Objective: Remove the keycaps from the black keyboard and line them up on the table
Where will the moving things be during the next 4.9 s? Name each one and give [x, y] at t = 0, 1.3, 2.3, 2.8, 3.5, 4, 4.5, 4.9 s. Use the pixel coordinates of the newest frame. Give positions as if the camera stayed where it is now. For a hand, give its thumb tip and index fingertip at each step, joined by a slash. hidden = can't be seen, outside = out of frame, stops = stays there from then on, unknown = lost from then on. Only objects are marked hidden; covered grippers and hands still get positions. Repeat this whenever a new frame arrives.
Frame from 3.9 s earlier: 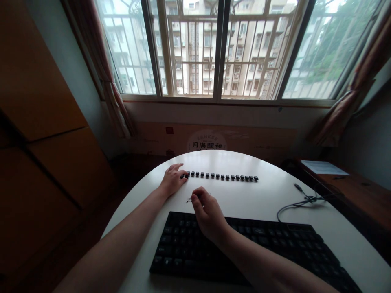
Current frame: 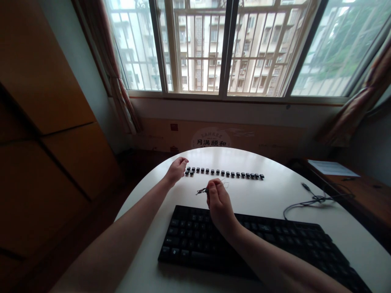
wire keycap puller: [208, 190] [206, 190] [205, 191] [206, 191] [221, 170] [205, 200] [206, 202] [206, 208]
black keycap: [185, 161] [197, 175] stops
left hand: [187, 161]/[187, 163] [197, 175]/[199, 170] [195, 174]/[197, 172] [194, 171]/[197, 165] [206, 188]/[200, 192] [205, 187]/[200, 194] [210, 201]/[203, 205] [210, 200]/[201, 206]
right hand: [211, 184]/[208, 190] [208, 186]/[204, 191] [207, 187]/[204, 192] [209, 186]/[205, 191] [225, 165]/[221, 172] [205, 193]/[205, 203] [201, 205]/[199, 210] [196, 214]/[197, 217]

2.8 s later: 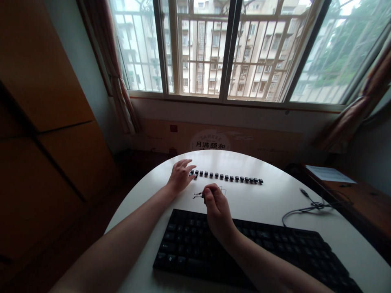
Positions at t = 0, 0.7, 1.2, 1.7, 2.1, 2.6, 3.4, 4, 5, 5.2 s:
wire keycap puller: [204, 195] [221, 174] [203, 205] [204, 207] [204, 213] [209, 203] [216, 194] [215, 196] [212, 198] [211, 199]
black keycap: hidden hidden hidden hidden hidden [198, 208] [207, 194] [198, 176] [201, 175] [202, 175]
left hand: [193, 174]/[196, 167] [204, 191]/[198, 195] [204, 191]/[198, 198] [208, 205]/[201, 209] [208, 204]/[198, 209] [206, 197]/[199, 205] [204, 192]/[205, 195] [198, 180]/[197, 178] [198, 177]/[201, 176] [198, 176]/[201, 175]
right hand: [207, 190]/[204, 195] [225, 169]/[221, 176] [204, 198]/[203, 207] [198, 209]/[197, 214] [194, 219]/[194, 222] [212, 198]/[208, 205] [217, 193]/[213, 196] [216, 192]/[212, 196] [212, 195]/[208, 199] [212, 195]/[209, 199]

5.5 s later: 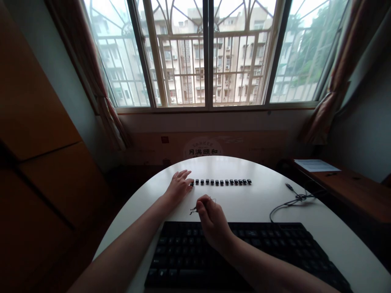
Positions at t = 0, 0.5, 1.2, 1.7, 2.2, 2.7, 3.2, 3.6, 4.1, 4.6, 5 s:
wire keycap puller: [199, 208] [198, 208] [200, 208] [197, 214] [200, 211] [199, 219] [200, 216] [201, 213] [202, 206] [204, 205] [204, 211]
black keycap: hidden hidden hidden hidden hidden hidden hidden [191, 220] [192, 205] [188, 194] [192, 200]
left hand: [190, 186]/[194, 182] [191, 186]/[193, 181] [164, 159]/[168, 162] [194, 204]/[196, 209] [197, 214]/[195, 220] [199, 213]/[193, 221] [197, 213]/[192, 221] [194, 198]/[195, 213] [193, 203]/[197, 200] [190, 197]/[190, 195] [195, 200]/[191, 197]
right hand: [199, 203]/[197, 209] [199, 204]/[197, 209] [202, 201]/[200, 210] [194, 206]/[196, 217] [196, 210]/[198, 221] [190, 226]/[189, 229] [192, 222]/[191, 226] [202, 207]/[201, 215] [202, 206]/[200, 208] [205, 204]/[202, 208] [205, 210]/[193, 206]

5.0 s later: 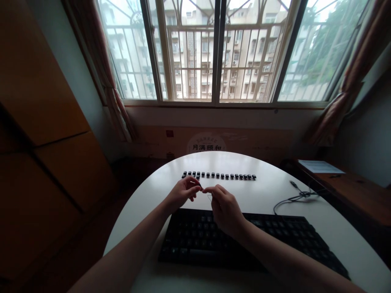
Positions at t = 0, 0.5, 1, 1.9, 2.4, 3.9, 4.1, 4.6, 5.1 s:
wire keycap puller: [213, 198] [214, 195] [214, 180] [212, 179] [214, 169] [213, 199] [212, 199] stops
black keycap: [200, 188] [204, 191] [205, 179] stops
left hand: [203, 188]/[199, 186] [205, 194]/[203, 191] [197, 198]/[188, 206] [197, 196]/[189, 207] [198, 195]/[191, 206] [205, 205]/[198, 209] stops
right hand: [213, 197]/[202, 193] [205, 197]/[203, 194] [205, 181]/[205, 180] [203, 179]/[202, 177] [214, 161]/[206, 166] [211, 193]/[212, 201] [209, 195]/[210, 204] [204, 208]/[205, 213] [212, 198]/[211, 205]

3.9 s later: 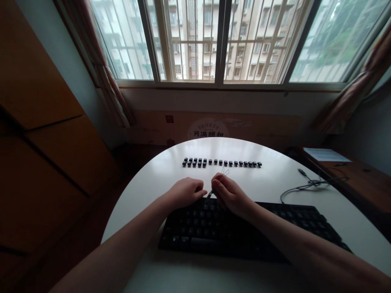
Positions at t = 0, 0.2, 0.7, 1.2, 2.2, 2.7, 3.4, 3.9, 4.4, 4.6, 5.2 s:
wire keycap puller: [216, 186] [214, 187] [212, 191] [215, 190] [218, 178] [221, 182] [223, 184] hidden hidden hidden [221, 156]
black keycap: hidden hidden hidden [207, 203] [206, 176] [207, 177] [212, 182] [212, 165] stops
left hand: [206, 192]/[198, 196] [206, 191]/[198, 196] [206, 193]/[199, 197] [206, 192]/[199, 197] [206, 179]/[205, 182] [208, 180]/[208, 186] [203, 180]/[205, 186] [203, 193]/[199, 197] stops
right hand: [214, 181]/[215, 189] [212, 183]/[213, 192] [206, 196]/[207, 201] [215, 187]/[214, 194] [221, 181]/[216, 183] [218, 185]/[212, 179] [214, 184]/[212, 181] [213, 166]/[212, 165] [210, 166]/[208, 162] [209, 166]/[208, 162] [218, 150]/[214, 156]

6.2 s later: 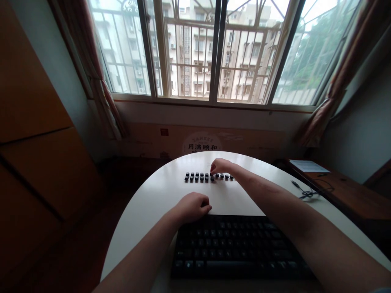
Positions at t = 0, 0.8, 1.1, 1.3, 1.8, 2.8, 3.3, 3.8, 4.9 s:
wire keycap puller: hidden hidden hidden hidden hidden [243, 199] [241, 205] [236, 209] [237, 209]
left hand: [211, 209]/[208, 213] [211, 208]/[209, 212] [211, 208]/[209, 211] [211, 208]/[209, 212] [211, 208]/[209, 211] [213, 208]/[211, 211] [220, 210]/[216, 216] [220, 211]/[216, 216] [221, 194]/[219, 204]

